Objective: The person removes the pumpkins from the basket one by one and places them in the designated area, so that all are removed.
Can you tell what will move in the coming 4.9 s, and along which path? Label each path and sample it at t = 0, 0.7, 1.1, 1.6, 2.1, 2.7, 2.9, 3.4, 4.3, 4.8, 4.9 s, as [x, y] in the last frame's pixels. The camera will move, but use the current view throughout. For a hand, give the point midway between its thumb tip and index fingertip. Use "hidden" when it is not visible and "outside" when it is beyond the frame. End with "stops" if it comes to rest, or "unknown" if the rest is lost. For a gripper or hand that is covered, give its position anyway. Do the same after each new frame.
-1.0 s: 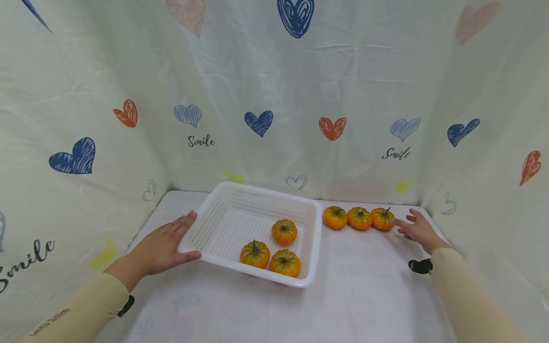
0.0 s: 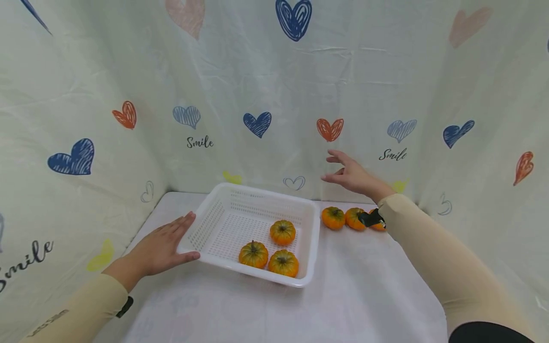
small orange pumpkin: [253, 254] [253, 254] [253, 254] [253, 254] [253, 254] [251, 252] [251, 253] [251, 252] [249, 242] [254, 216] [257, 211]
right hand: [324, 164] [254, 195] [244, 212] [241, 233] [242, 247] [241, 242] [241, 247] [245, 257] [243, 244] [247, 216] [250, 210]

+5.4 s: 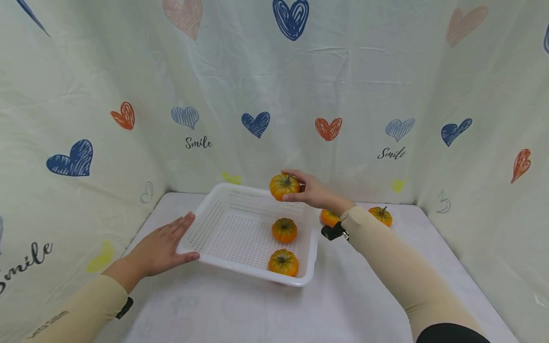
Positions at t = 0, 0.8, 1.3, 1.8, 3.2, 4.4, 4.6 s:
small orange pumpkin: [284, 187] [329, 194] [342, 217] [342, 237] stops
right hand: [279, 185] [326, 191] [340, 214] [339, 235] stops

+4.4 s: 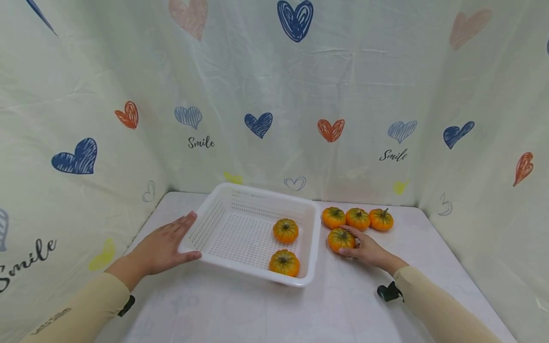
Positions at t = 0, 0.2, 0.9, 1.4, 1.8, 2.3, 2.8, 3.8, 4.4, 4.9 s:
small orange pumpkin: [286, 232] [286, 232] [286, 232] [286, 232] [286, 232] [286, 232] [286, 232] [286, 232] [284, 232] [264, 234]
right hand: [339, 239] [339, 239] [339, 239] [340, 239] [349, 239] [359, 212] [314, 187] [269, 208] [267, 216] [249, 219]

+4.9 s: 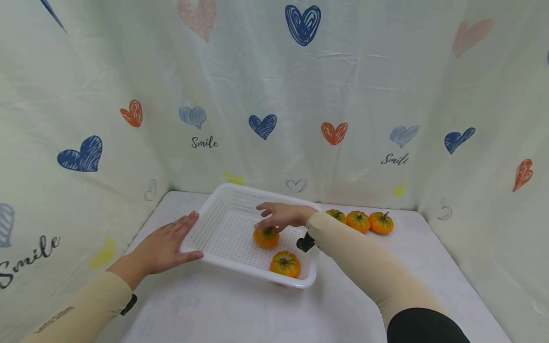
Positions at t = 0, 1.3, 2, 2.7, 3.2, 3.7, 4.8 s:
small orange pumpkin: [266, 235] [251, 237] [250, 238] [252, 218] [256, 209] [266, 202] [304, 192]
right hand: [252, 220] [247, 233] [245, 238] [245, 219] [250, 208] [260, 201] [301, 190]

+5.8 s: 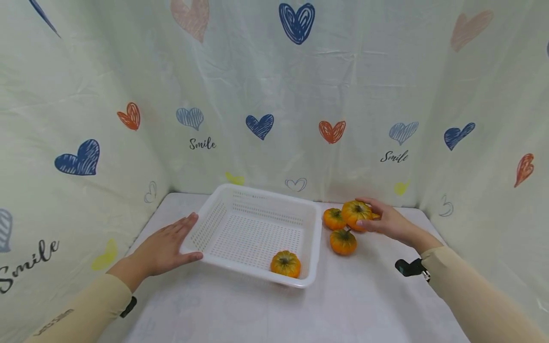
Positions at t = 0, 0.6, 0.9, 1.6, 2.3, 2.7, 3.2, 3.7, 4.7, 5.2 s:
small orange pumpkin: [357, 214] [373, 232] [373, 238] [371, 244] stops
right hand: [355, 213] [371, 231] [372, 237] [369, 243] [369, 245] [368, 244] [368, 244] [369, 244] [373, 214] [306, 194]

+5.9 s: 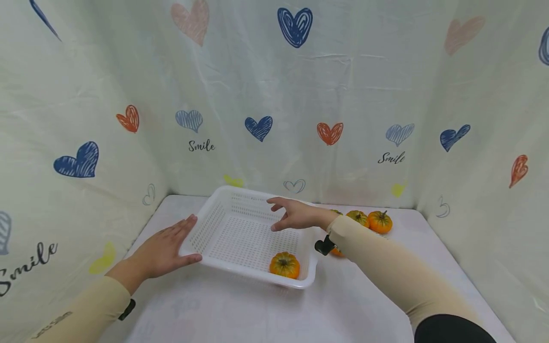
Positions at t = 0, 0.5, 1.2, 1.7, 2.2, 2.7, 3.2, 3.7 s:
right hand: [265, 217] [265, 230] [264, 250] [269, 255] [271, 256] [268, 249] [271, 258] [265, 257]

